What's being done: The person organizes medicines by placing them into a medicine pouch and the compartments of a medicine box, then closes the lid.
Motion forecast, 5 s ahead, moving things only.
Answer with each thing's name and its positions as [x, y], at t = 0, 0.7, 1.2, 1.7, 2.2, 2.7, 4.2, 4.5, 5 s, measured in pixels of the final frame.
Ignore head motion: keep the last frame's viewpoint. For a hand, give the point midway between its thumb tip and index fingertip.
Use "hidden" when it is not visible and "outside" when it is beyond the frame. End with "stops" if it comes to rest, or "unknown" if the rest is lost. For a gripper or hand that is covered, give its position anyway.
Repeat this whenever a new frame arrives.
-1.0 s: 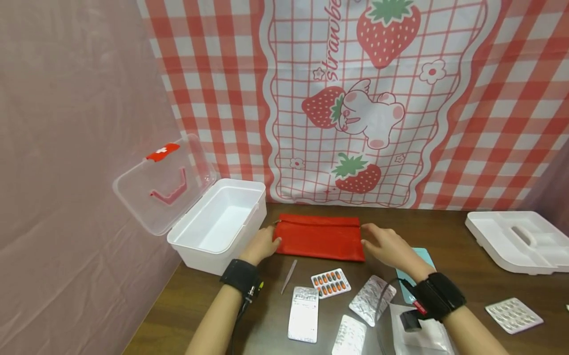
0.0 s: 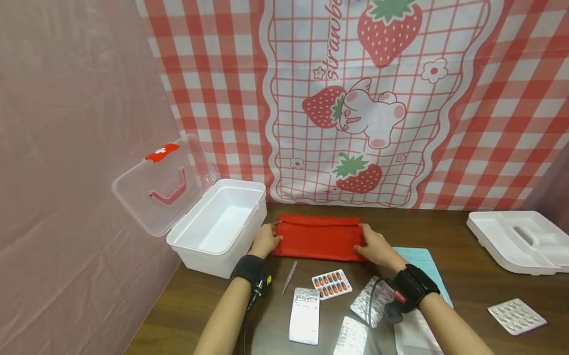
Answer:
red zip pouch: [319, 238] [322, 237] [325, 228] [327, 227] [330, 226] [331, 229] [328, 229] stops
left hand: [286, 232] [291, 227] [289, 220] [289, 214] [294, 215] [292, 212] [296, 214] stops
right hand: [361, 235] [369, 229] [374, 225] [376, 225] [378, 224] [375, 223] [364, 222] [361, 231] [354, 244]

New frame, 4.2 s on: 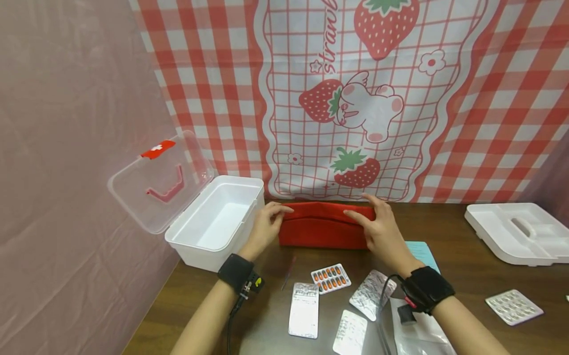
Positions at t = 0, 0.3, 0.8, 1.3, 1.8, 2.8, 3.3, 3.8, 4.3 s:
silver blister pack of yellow pills: [304, 310] [304, 310] [304, 310] [304, 310] [304, 310] [304, 310] [304, 310] [302, 311] [293, 304]
right hand: [362, 217] [359, 226] [352, 239] [357, 239] [357, 241] [331, 256] [315, 291] [311, 302] [311, 295]

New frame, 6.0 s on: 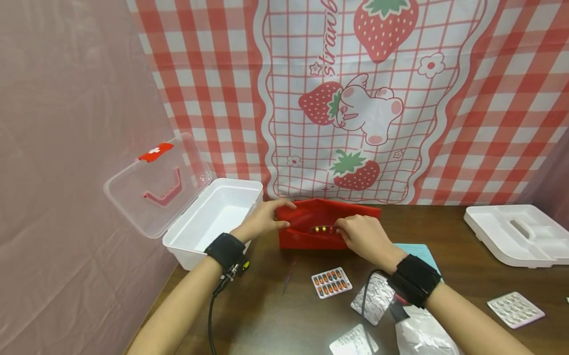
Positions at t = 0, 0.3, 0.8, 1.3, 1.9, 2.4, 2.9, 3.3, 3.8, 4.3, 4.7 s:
blister pack of orange capsules: [332, 282] [332, 282] [332, 282] [332, 282] [332, 282] [332, 282] [330, 284] [330, 284] [332, 283] [329, 278] [327, 267]
right hand: [341, 229] [339, 233] [341, 234] [342, 233] [346, 252] [345, 274] [339, 278] [339, 280] [339, 282] [338, 273] [338, 264]

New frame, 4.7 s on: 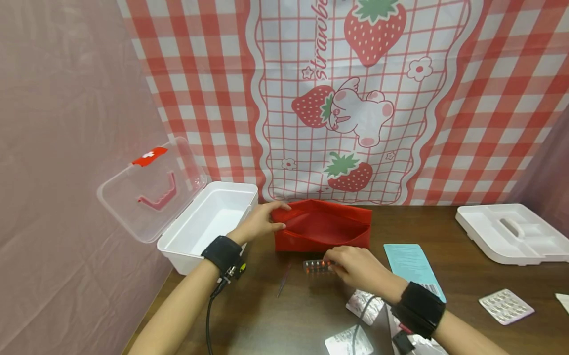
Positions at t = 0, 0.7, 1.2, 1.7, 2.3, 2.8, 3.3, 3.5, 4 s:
blister pack of orange capsules: [319, 266] [328, 233] [323, 230] [323, 238] [331, 245] stops
right hand: [332, 265] [340, 232] [334, 229] [334, 236] [337, 238] [337, 236] [339, 245] [340, 262] [349, 307]

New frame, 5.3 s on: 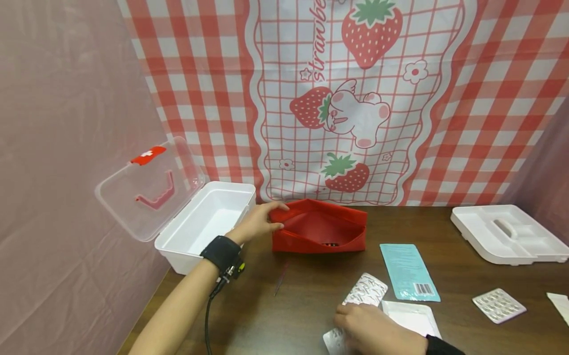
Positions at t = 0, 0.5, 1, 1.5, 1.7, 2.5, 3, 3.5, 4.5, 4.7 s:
small silver blister pack: [336, 341] [334, 325] [333, 287] [325, 245] [324, 232] [314, 234] [318, 241] hidden hidden hidden
right hand: [344, 337] [345, 318] [343, 281] [335, 240] [334, 226] [325, 232] [326, 238] [323, 236] [294, 262] [292, 267]

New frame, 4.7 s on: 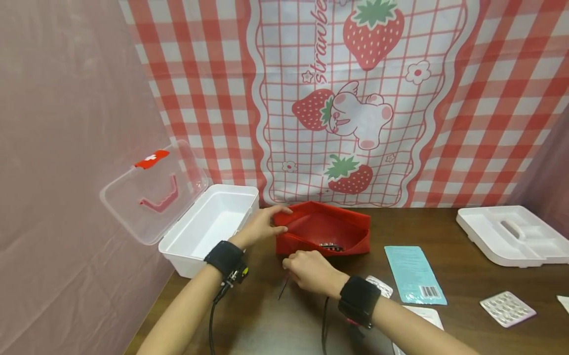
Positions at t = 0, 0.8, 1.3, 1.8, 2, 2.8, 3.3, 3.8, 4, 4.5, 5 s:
thin metal tweezers: [284, 284] [285, 287] [282, 287] [285, 285] [286, 280] [291, 256] [312, 235] [317, 238] [322, 243] stops
right hand: [295, 270] [292, 280] [294, 281] [295, 280] [296, 278] [306, 257] [325, 235] [331, 238] [333, 238] [334, 237] [340, 238]

